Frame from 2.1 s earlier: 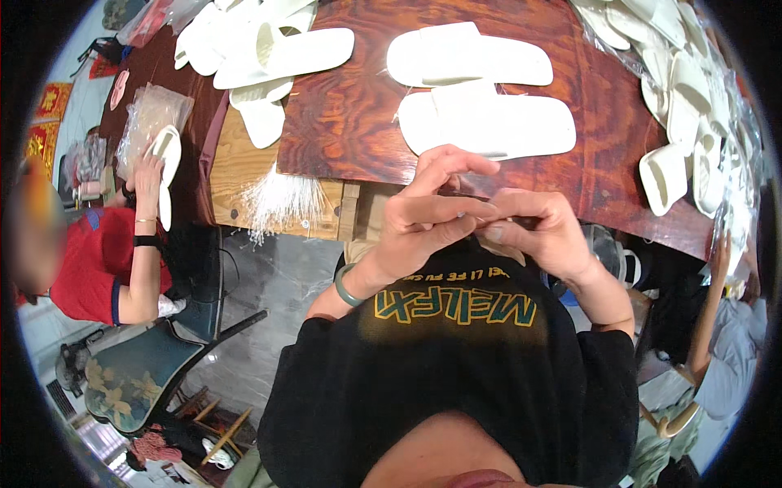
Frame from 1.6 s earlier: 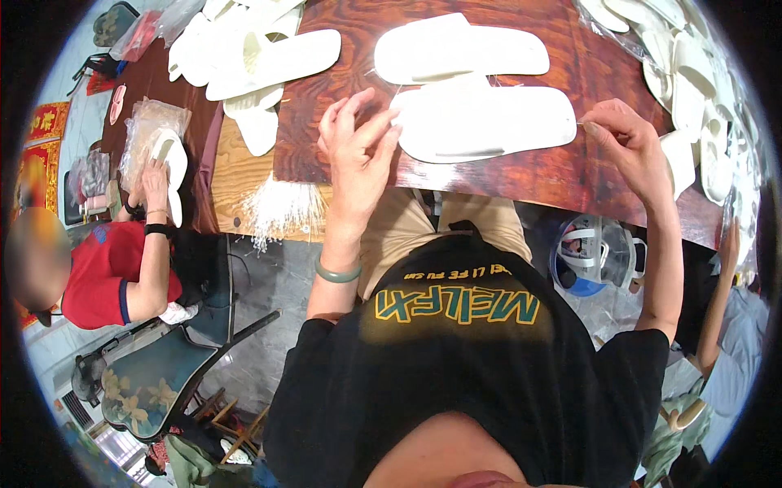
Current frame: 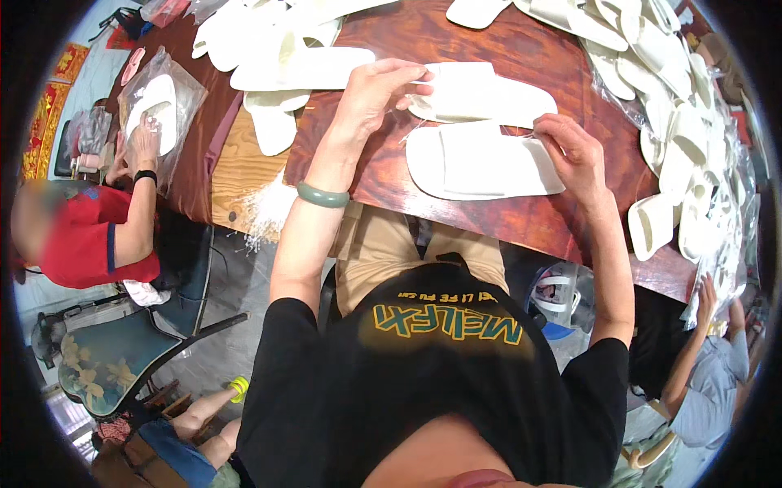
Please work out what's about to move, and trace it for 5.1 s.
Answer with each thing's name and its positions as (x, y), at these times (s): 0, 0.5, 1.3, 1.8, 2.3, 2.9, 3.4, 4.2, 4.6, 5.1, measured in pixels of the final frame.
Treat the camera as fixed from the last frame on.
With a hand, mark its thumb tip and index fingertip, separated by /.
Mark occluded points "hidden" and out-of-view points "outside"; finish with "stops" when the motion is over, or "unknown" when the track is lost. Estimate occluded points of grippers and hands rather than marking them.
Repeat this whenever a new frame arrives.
small bunch of thin plastic ties: (411, 98) (406, 91) (408, 109) (394, 101) (394, 100) (399, 102) (400, 102) (399, 105) (395, 103) (358, 81)
thin plastic loop tie: (528, 135) (532, 152) (468, 98) (422, 67) (422, 48) (418, 66) (416, 69) (421, 73) (416, 77) hidden
left hand: (417, 67)/(423, 70) (415, 65)/(422, 66) (428, 102)/(429, 101) (416, 74)/(421, 73) (404, 66)/(411, 63) (406, 71)/(416, 69) (408, 76)/(421, 73) (415, 81)/(426, 80) (410, 81)/(422, 78) (318, 41)/(333, 35)
right hand: (545, 138)/(541, 126) (548, 156)/(541, 148) (501, 99)/(488, 92) (441, 71)/(429, 61) (435, 55)/(431, 52) (431, 71)/(430, 67) (428, 75)/(425, 72) (431, 72)/(430, 67) (429, 79)/(428, 79) (483, 55)/(478, 45)

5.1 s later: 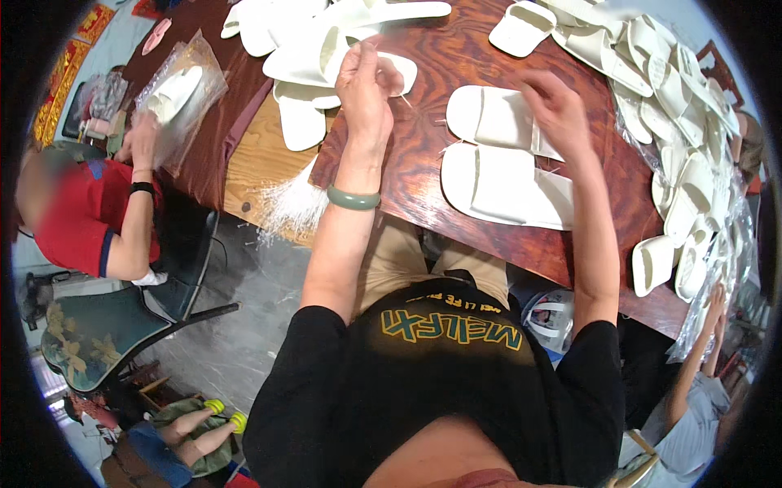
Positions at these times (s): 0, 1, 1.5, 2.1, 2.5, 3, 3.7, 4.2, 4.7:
white slide slipper: (508, 185) (294, 12) hidden hidden hidden hidden hidden hidden hidden
white slide slipper: (506, 120) outside hidden hidden hidden hidden hidden hidden hidden
white slide slipper: hidden hidden (695, 261) (695, 261) (655, 245) (626, 266) (626, 266) (548, 222) (514, 200)
white slide slipper: hidden hidden (698, 200) (684, 189) (664, 162) (657, 192) (649, 195) (579, 175) (527, 134)
small bunch of thin plastic ties: (398, 93) (400, 131) (401, 150) (402, 152) (400, 150) (406, 148) (410, 149) (408, 147) (438, 217)
left hand: (366, 45)/(380, 41) (422, 140)/(436, 136) (398, 137)/(410, 132) (402, 134)/(412, 132) (396, 136)/(406, 132) (399, 138)/(410, 134) (407, 139)/(416, 134) (406, 141)/(418, 138) (454, 232)/(469, 217)
right hand: (523, 87)/(519, 76) outside (487, 58)/(481, 25) (693, 193)/(698, 199) (682, 198)/(685, 198) (675, 272)/(690, 234) (645, 245)/(638, 211) (562, 197)/(559, 182) (563, 220)/(568, 170)

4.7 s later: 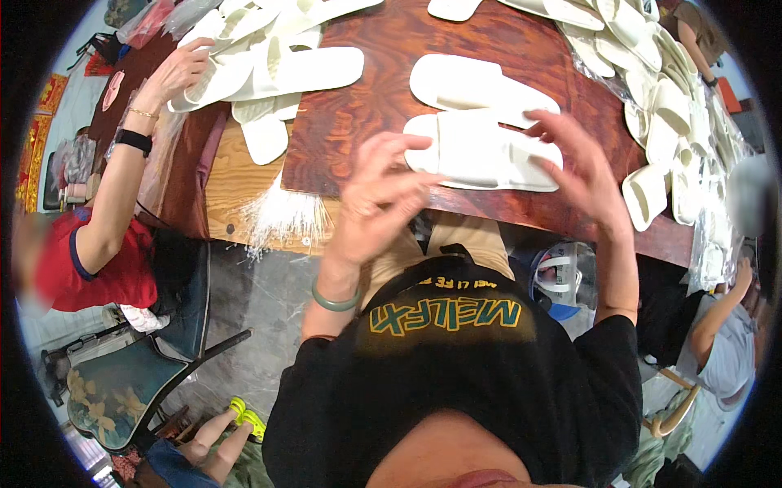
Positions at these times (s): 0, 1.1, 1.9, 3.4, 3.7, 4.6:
white slide slipper: (481, 151) (478, 150) (481, 151) (479, 144) (466, 144) (466, 144)
small bunch of thin plastic ties: (409, 185) (419, 138) (418, 102) (422, 95) (410, 90) hidden
thin plastic loop tie: hidden (494, 134) (552, 117) (528, 153) hidden hidden
left hand: (429, 197)/(440, 178) (432, 155)/(437, 136) (413, 85)/(415, 82) (429, 71)/(432, 71) (419, 63)/(422, 62) (421, 70)/(424, 62)
right hand: (539, 163)/(530, 111) (503, 139)/(494, 131) (561, 126)/(555, 115) (544, 158)/(534, 148) (518, 116)/(507, 106) (501, 97)/(493, 88)

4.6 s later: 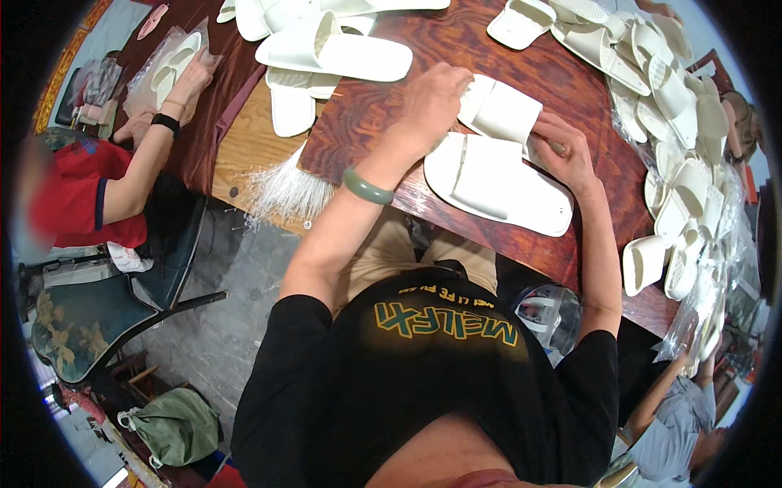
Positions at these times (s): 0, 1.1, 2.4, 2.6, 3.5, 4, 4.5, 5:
small bunch of thin plastic ties: hidden (431, 110) (438, 115) (439, 114) (440, 87) (433, 87) (437, 97) (437, 92)
thin plastic loop tie: hidden (459, 67) (461, 69) (461, 70) (470, 83) hidden hidden hidden
left hand: (466, 87)/(471, 80) (442, 50)/(452, 47) (448, 57)/(455, 62) (443, 58)/(454, 62) (439, 48)/(448, 50) (423, 42)/(433, 44) (425, 38)/(436, 42) (438, 53)/(443, 56)
right hand: (535, 136)/(530, 124) (472, 73)/(467, 70) (481, 69)/(477, 61) (490, 70)/(487, 58) (477, 81)/(472, 83) (514, 70)/(514, 66) (534, 139)/(533, 134) (521, 132)/(517, 111)

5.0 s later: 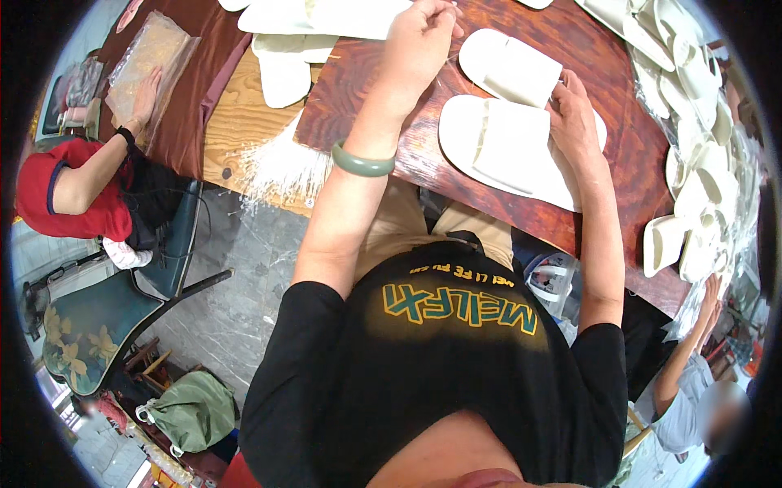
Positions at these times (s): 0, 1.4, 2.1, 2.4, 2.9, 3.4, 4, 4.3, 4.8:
white slide slipper: (529, 78) (548, 92) (527, 80) (533, 77) (531, 86) stops
small bunch of thin plastic ties: (451, 51) (449, 72) (449, 56) (467, 71) hidden hidden hidden hidden hidden
left hand: (451, 8)/(457, 11) (454, 34)/(456, 38) (441, 30)/(439, 31) (489, 22)/(490, 18) (497, 46)/(504, 43) (492, 35)/(495, 29) (484, 27)/(484, 29) (480, 26)/(479, 26) (478, 5)/(481, 9)
right hand: (543, 97)/(539, 75) (595, 126)/(590, 117) (544, 97)/(537, 81) (545, 91)/(537, 77) (542, 101)/(536, 89) (495, 48)/(504, 36) (486, 46)/(501, 39) (490, 38)/(495, 38) (497, 18)/(494, 26)

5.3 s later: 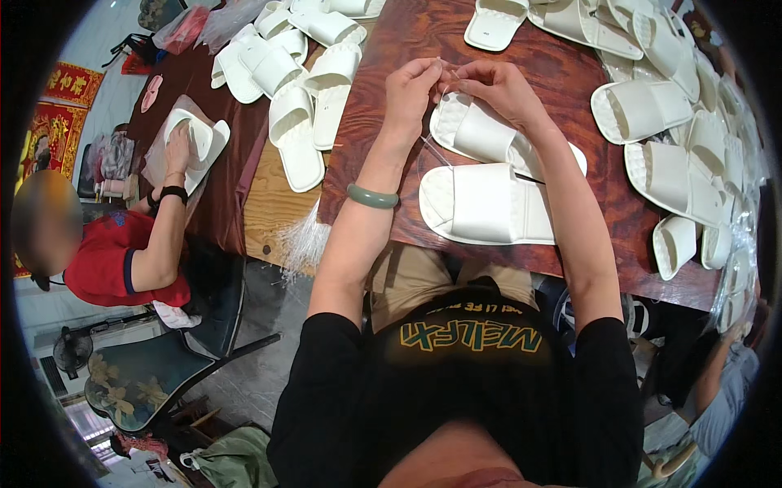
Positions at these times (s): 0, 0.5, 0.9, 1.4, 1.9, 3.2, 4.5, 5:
thin plastic loop tie: (446, 76) (452, 71) (453, 71) (455, 65) (463, 84) stops
left hand: (440, 63)/(448, 64) (446, 68)/(454, 66) (448, 70)/(450, 68) (450, 71)/(451, 66) (457, 82)/(456, 85) (448, 72)/(454, 75) (455, 74)/(455, 81) (456, 77)/(456, 84)
right hand: (462, 83)/(459, 82) (462, 76)/(460, 80) (460, 75)/(459, 79) (461, 66)/(459, 71) (466, 89)/(463, 88) (465, 76)/(464, 77) (465, 82)/(463, 83) (466, 84)/(464, 83)

